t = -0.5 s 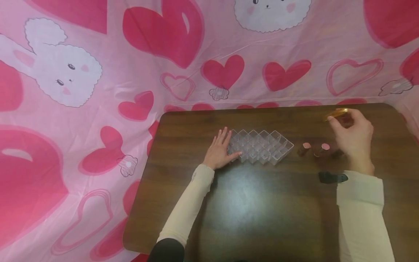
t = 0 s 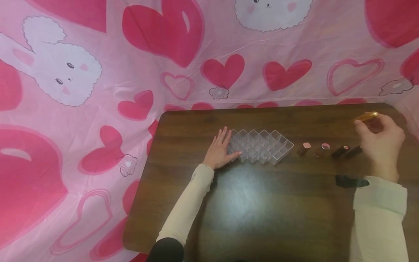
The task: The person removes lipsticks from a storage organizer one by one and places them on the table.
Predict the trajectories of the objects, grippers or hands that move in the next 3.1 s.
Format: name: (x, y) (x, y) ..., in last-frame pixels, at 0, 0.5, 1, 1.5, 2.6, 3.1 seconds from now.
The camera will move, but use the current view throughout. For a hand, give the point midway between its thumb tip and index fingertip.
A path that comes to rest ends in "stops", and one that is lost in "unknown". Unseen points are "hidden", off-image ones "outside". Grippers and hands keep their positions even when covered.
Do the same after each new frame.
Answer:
gold lipstick tube: (366, 117) (385, 129) (389, 140) (380, 149) (373, 152) (373, 152)
right hand: (366, 117) (384, 128) (388, 140) (384, 152) (379, 155) (378, 155)

